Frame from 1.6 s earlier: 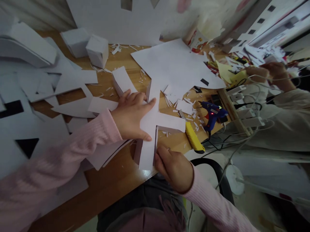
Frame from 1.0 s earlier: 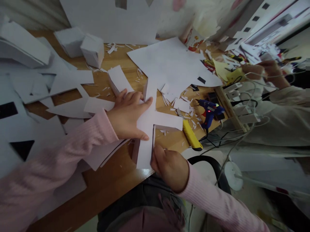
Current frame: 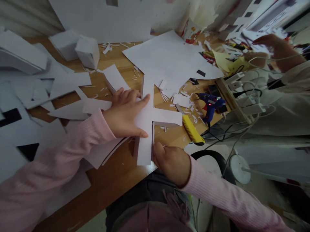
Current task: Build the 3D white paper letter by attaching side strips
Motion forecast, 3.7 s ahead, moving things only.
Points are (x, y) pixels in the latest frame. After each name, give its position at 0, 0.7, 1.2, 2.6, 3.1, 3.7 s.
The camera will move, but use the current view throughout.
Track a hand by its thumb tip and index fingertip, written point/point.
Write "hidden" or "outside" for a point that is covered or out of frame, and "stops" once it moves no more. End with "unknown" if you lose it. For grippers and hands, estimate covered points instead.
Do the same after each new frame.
3D white paper letter, star-shaped: (146, 114) (146, 114) (147, 113) (156, 120) (142, 113) (139, 117)
yellow utility knife: (191, 130) (191, 130) (186, 119) (181, 158) (176, 152) (173, 151)
left hand: (147, 136)/(149, 97) (146, 135)/(148, 96) (144, 133)/(148, 99) (166, 178)/(157, 173) (148, 154)/(137, 146) (145, 157)/(141, 152)
right hand: (155, 151)/(156, 155) (153, 150)/(155, 154) (187, 119)/(195, 113) (179, 163)/(171, 155) (161, 160)/(162, 151) (162, 158)/(162, 151)

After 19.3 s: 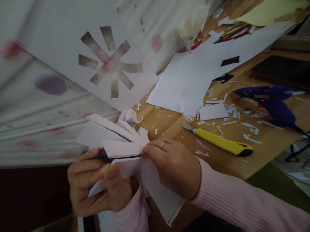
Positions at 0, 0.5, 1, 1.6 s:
left hand: (112, 161)/(110, 178) (112, 160)/(114, 177) (125, 171)/(114, 162) (123, 172)/(117, 170)
right hand: (156, 155)/(145, 157) (151, 154)/(144, 155) (151, 155)/(148, 156) (152, 164)/(148, 164)

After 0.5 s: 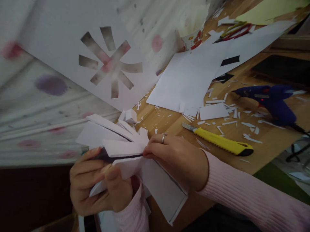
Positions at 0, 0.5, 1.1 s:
left hand: (112, 159)/(114, 176) (125, 170)/(114, 162) (123, 171)/(117, 170)
right hand: (151, 153)/(144, 155) (151, 155)/(148, 156) (152, 164)/(148, 163)

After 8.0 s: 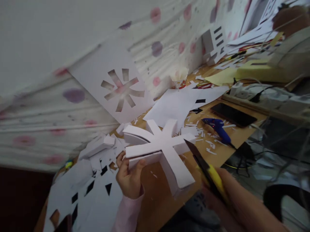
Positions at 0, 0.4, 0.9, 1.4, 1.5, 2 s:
3D white paper letter, star-shaped: (163, 142) (169, 154) (165, 155) stops
yellow utility knife: (213, 177) (194, 188) (185, 184) (182, 180) (181, 180) (180, 177)
left hand: (140, 157)/(136, 156) (154, 186)/(149, 182) (167, 169)/(167, 170) (167, 170)/(169, 170) (168, 170)/(169, 170) (167, 168)/(168, 168)
right hand: (202, 187)/(194, 169) (196, 196)/(186, 174) (204, 202)/(180, 171) (192, 193)/(179, 170) (191, 193)/(178, 170) (194, 190)/(177, 168)

